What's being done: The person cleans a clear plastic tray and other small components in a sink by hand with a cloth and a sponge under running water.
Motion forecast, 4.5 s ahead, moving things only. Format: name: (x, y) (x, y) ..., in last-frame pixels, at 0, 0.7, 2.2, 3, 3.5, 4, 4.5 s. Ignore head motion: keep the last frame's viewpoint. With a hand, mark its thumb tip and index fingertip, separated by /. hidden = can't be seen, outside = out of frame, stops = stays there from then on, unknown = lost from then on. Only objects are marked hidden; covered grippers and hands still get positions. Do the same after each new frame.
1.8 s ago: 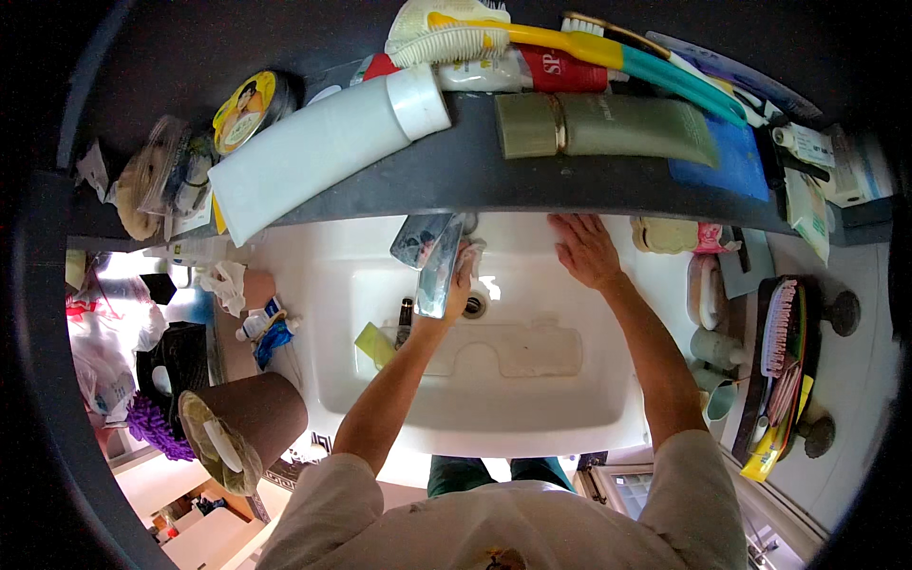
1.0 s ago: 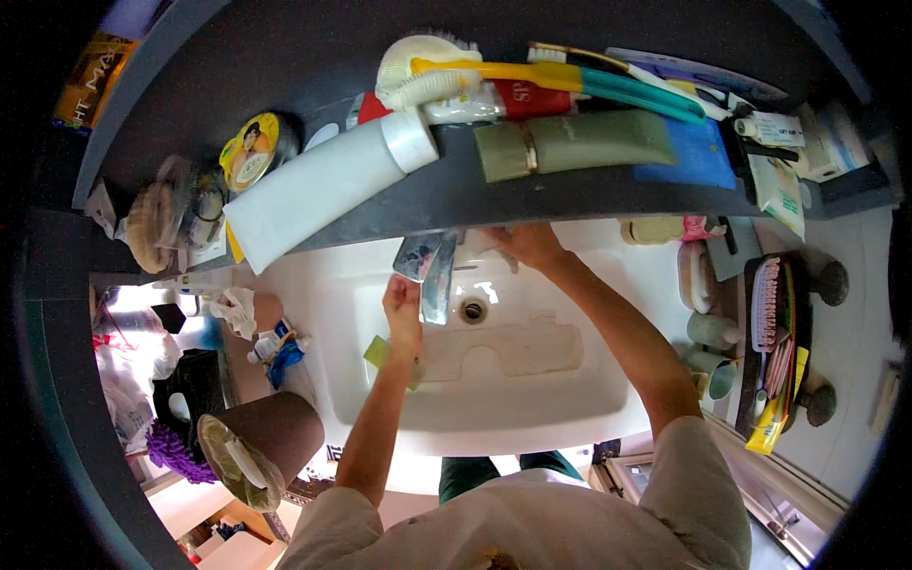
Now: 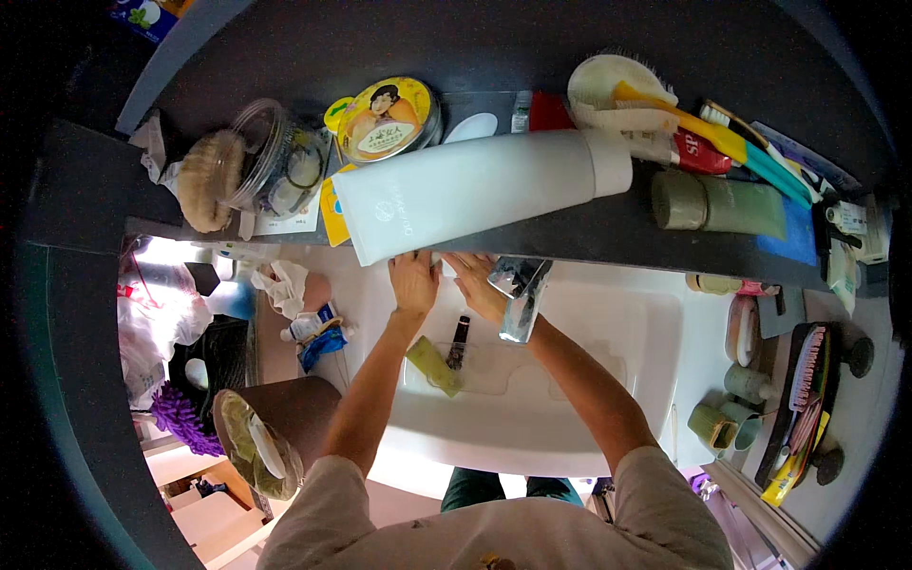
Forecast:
grey-white cleaning cloth: (445, 266) hidden (399, 282) (418, 266) (426, 268) (469, 272) (378, 308)
left hand: (434, 260)/(428, 241) (402, 240)/(392, 224) (395, 228)/(394, 225) (466, 256)/(462, 247) (471, 236)/(459, 220) (452, 267)/(459, 252) (351, 269)/(337, 250)
right hand: (463, 275)/(448, 247) (607, 263)/(613, 243) (606, 268)/(611, 246) (611, 255)/(621, 241) (620, 265)/(628, 250) (608, 264)/(615, 251) (609, 262)/(619, 244)

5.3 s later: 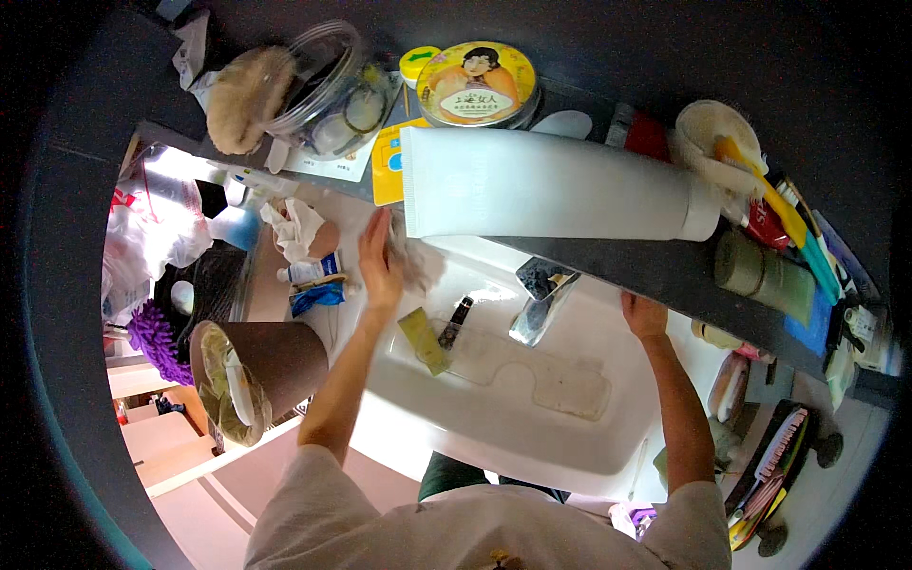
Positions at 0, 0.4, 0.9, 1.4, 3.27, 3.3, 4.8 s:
grey-white cleaning cloth: (412, 266) (406, 255) (448, 229) (497, 259) (579, 230) (579, 232) hidden
left hand: (392, 247)/(386, 216) (391, 242)/(401, 221) (435, 229)/(442, 219) (489, 247)/(497, 226) (510, 226)/(516, 213) (517, 214)/(524, 202) (518, 179)/(520, 170)
right hand: (625, 287)/(633, 273) (630, 286)/(639, 274) (621, 285)/(630, 279) (634, 277)/(640, 263) (584, 240)/(586, 219) (580, 234)/(580, 214) (565, 215)/(564, 197)

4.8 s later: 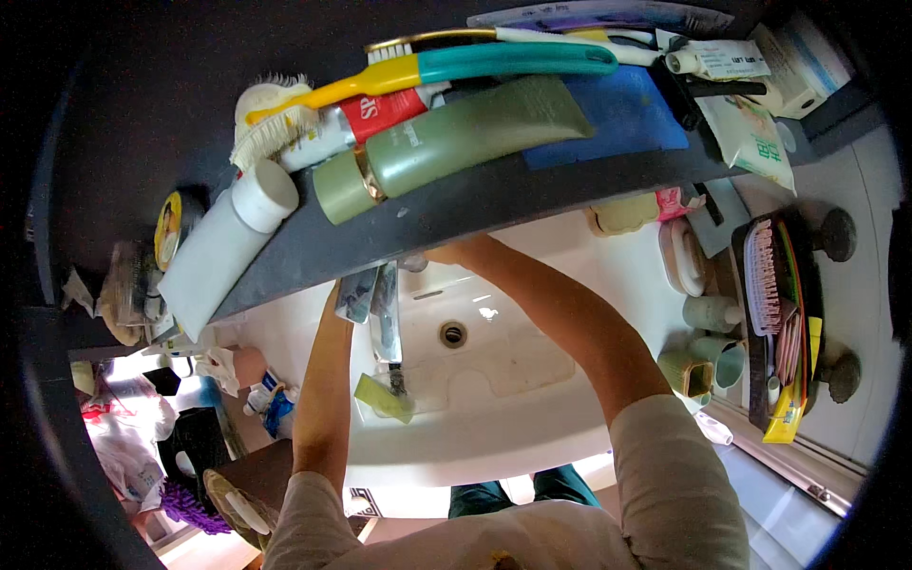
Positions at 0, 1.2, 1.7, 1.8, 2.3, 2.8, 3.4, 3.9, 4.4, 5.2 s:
grey-white cleaning cloth: hidden (468, 217) (485, 202) (489, 198) (425, 224) (354, 256) hidden hidden (377, 322) (563, 404)
left hand: (356, 224)/(357, 215) (381, 362)/(386, 353) (387, 362)/(389, 353) (382, 374)/(385, 365) (372, 370)/(374, 357) (351, 398)/(354, 390) (339, 436)/(341, 427) (353, 397)/(352, 382) (372, 353)/(374, 326) (411, 427)/(419, 419)
right hand: (405, 226)/(396, 212) (476, 214)/(472, 196) (552, 169)/(571, 153) (484, 184)/(504, 167) (516, 146)/(532, 138) (269, 247)/(266, 214) (246, 225)/(251, 204) (353, 184)/(348, 164) (437, 350)/(398, 338) (591, 392)/(577, 384)

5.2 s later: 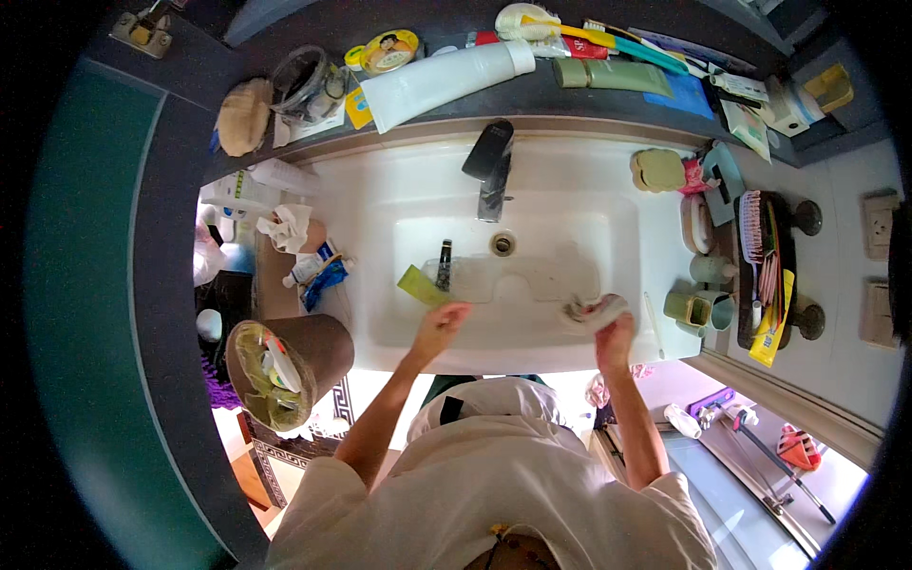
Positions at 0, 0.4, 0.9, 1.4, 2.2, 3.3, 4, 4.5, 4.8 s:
grey-white cleaning cloth: (594, 311) (645, 337) (535, 233) (552, 240) (467, 263) (460, 251) (454, 256) (497, 269) (552, 254)
clear plastic tray: (513, 275) (513, 275) (514, 277) (512, 254) (517, 269) (524, 268) (517, 263) (510, 263) (482, 249)
left hand: (460, 310)/(467, 305) (445, 299)/(448, 300) (477, 286)/(476, 282) (502, 274)/(492, 264) (437, 254)/(462, 243) (443, 239)/(457, 231) (435, 237)/(444, 234) (471, 250)/(486, 245) (421, 246)/(442, 239)
right hand: (619, 304)/(608, 296) (658, 319)/(653, 311) (536, 190)/(515, 188) (552, 208)/(543, 209) (484, 288)/(475, 285) (463, 255)/(465, 244) (460, 283)/(456, 271) (508, 288)/(502, 276) (548, 272)/(545, 252)

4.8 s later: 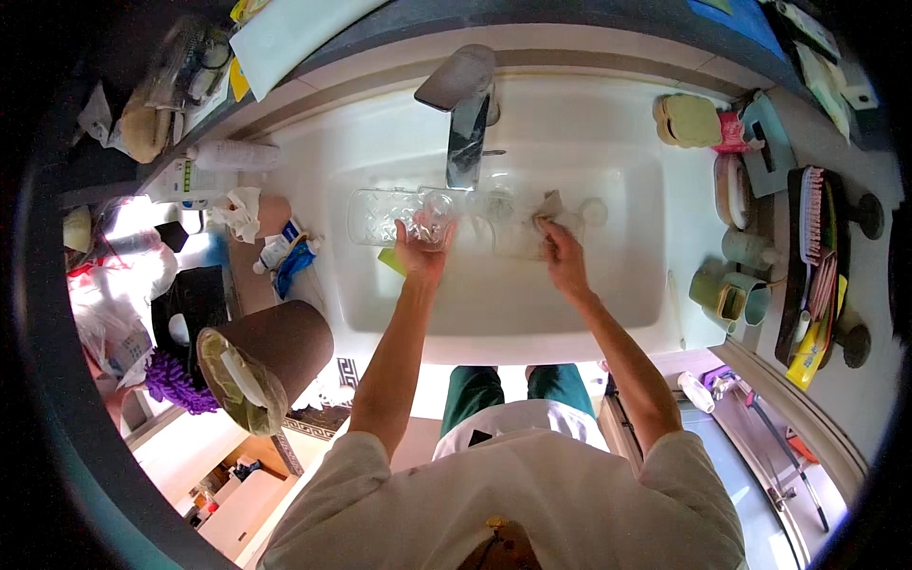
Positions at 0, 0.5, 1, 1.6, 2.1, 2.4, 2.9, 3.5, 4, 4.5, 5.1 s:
grey-white cleaning cloth: (551, 217) (491, 232) (464, 221) (506, 223) (523, 254) (511, 252) (503, 235) (545, 249) (568, 217) (503, 190) (495, 203)
clear plastic tray: (462, 218) (424, 223) (453, 220) (473, 220) (449, 212) (427, 229) (429, 222) (469, 244) (450, 228) (427, 238) (437, 220)
left hand: (395, 216)/(420, 205) (371, 228)/(401, 216) (386, 207)/(417, 200) (408, 204)/(432, 202) (442, 209)/(463, 210) (437, 213)/(456, 208) (429, 210)/(444, 208) (432, 216)/(446, 224) (436, 218)/(442, 213) (441, 225)/(442, 224) (443, 221)/(441, 222)
right hand: (548, 238)/(542, 215) (497, 245)/(486, 230) (432, 255)/(421, 236) (472, 243)/(468, 217) (494, 264)/(485, 249) (501, 277)/(497, 260) (508, 273)/(499, 259) (534, 262)/(527, 260) (570, 227)/(565, 214) (487, 202)/(487, 178) (504, 219)/(501, 202)

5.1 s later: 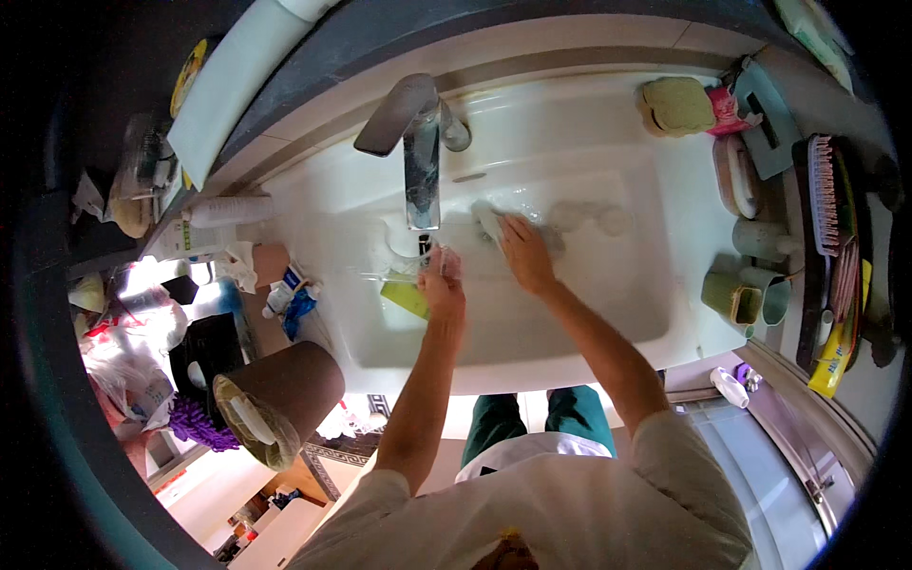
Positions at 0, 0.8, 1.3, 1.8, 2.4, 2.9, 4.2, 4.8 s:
grey-white cleaning cloth: (493, 224) (530, 231) (465, 247) (409, 223) (421, 226) (525, 227) (532, 259) (527, 249)
clear plastic tray: (436, 248) (477, 243) (517, 266) (510, 269) (485, 272) (468, 248) (421, 234) (429, 230)
left hand: (442, 248)/(440, 250) (457, 261)/(483, 258) (521, 283)/(523, 285) (537, 289)/(538, 285) (504, 286)/(503, 286) (464, 247)/(471, 238) (456, 251)/(454, 243) (465, 255)/(453, 258)
right hand: (503, 239)/(499, 222) (490, 251)/(481, 227) (472, 272)/(457, 249) (439, 238)/(428, 223) (431, 250)/(415, 243) (544, 273)/(529, 263) (540, 248)/(546, 241) (500, 276)/(493, 270)

